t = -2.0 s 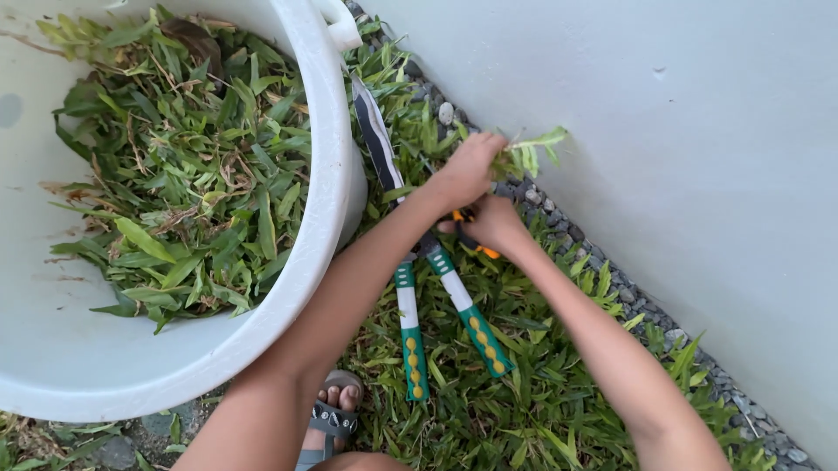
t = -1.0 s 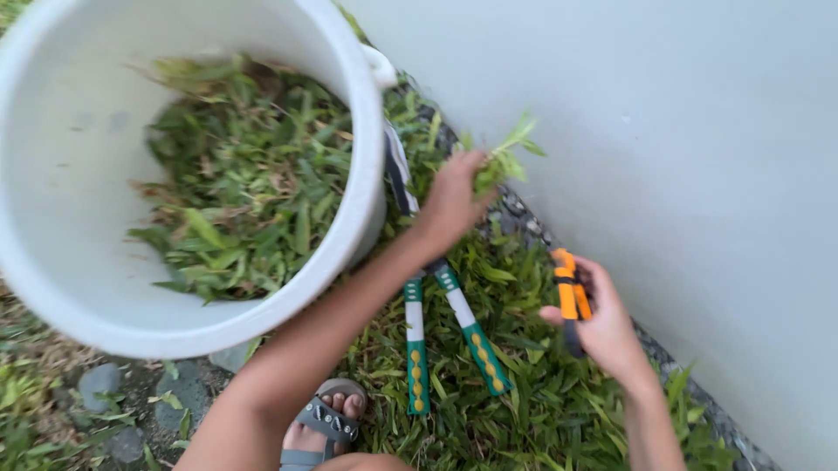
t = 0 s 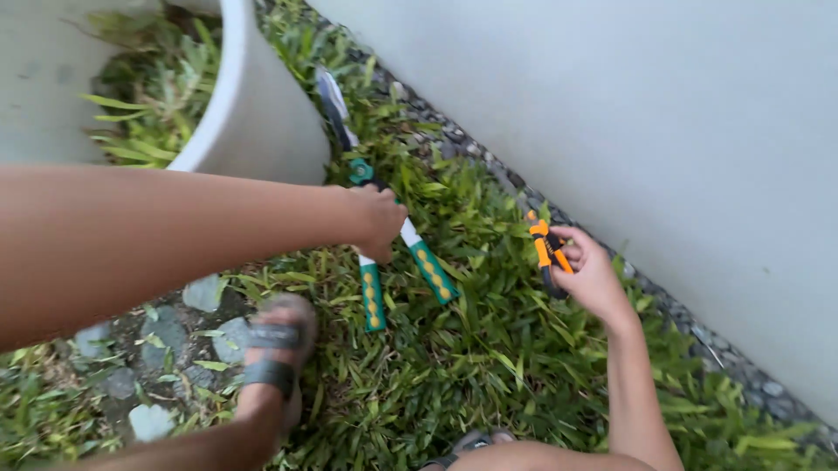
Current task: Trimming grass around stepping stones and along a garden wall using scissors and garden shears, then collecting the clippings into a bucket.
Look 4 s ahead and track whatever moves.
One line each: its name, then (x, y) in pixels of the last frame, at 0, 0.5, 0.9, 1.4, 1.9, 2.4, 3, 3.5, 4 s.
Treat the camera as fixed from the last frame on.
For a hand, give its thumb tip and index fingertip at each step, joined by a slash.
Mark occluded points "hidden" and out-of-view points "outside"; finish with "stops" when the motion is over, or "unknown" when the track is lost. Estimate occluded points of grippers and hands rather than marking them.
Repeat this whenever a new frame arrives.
orange and black scissors: (540, 234) (530, 282) (535, 260) (534, 262) (501, 248) (496, 242) (507, 239) (528, 248) (549, 259)
small tuft of grass clippings: hidden hidden hidden hidden (468, 213) (474, 198) (436, 141) (459, 173) (490, 207)
left hand: (391, 256)/(393, 216) (497, 217)/(482, 167) (486, 216)/(482, 200) (481, 216)/(481, 195) (461, 217)/(474, 211) (480, 199)/(476, 193) (441, 149)/(445, 151) (467, 200)/(464, 180) (480, 218)/(486, 207)
right hand: (547, 270)/(545, 235) (525, 307)/(520, 304) (528, 292)/(540, 261) (517, 292)/(556, 255) (483, 277)/(511, 246) (472, 271)/(515, 245) (487, 267)/(518, 261) (511, 280)/(547, 248) (530, 296)/(570, 262)

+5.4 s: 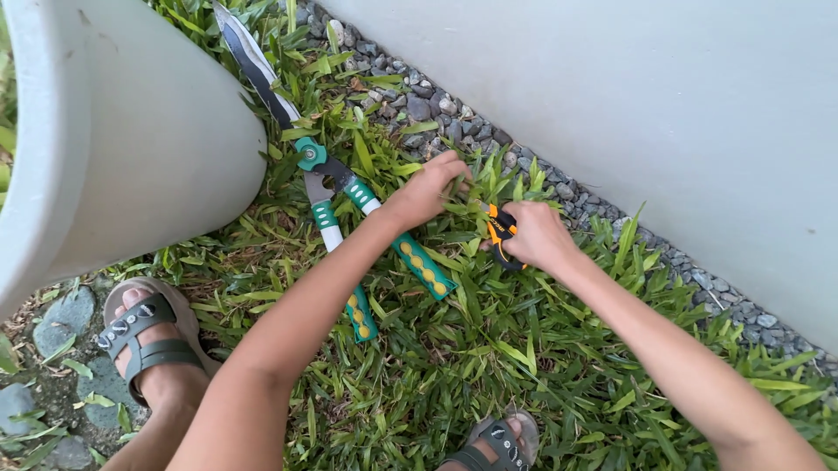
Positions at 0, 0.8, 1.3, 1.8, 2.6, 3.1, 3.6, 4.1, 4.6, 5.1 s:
orange and black scissors: (499, 225) (481, 205) (389, 178) (133, 129) outside outside outside outside outside outside
small tuft of grass clippings: (460, 187) (398, 134) (295, 253) outside hidden hidden hidden hidden hidden hidden
left hand: (449, 195)/(466, 180) (412, 137)/(402, 128) (302, 272)/(306, 263) outside outside outside outside outside outside outside
right hand: (483, 246)/(507, 223) (477, 230)/(500, 211) (419, 236)/(424, 193) (169, 190)/(216, 153) outside outside outside outside outside outside

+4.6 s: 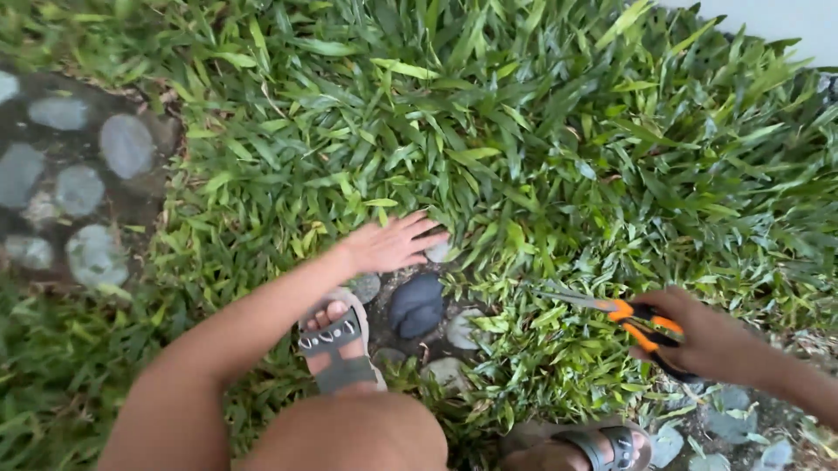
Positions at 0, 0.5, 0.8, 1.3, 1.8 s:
orange and black scissors: (621, 311) (531, 259) (544, 251) (533, 239) (495, 220)
left hand: (427, 262)/(447, 228) (412, 191)/(428, 188) (432, 225)/(454, 200) (462, 193)/(456, 192) (452, 201)/(454, 203)
right hand: (628, 351)/(631, 302) (528, 292)/(538, 255) (544, 270)/(540, 274) (534, 264)/(561, 224) (511, 244)/(516, 206)

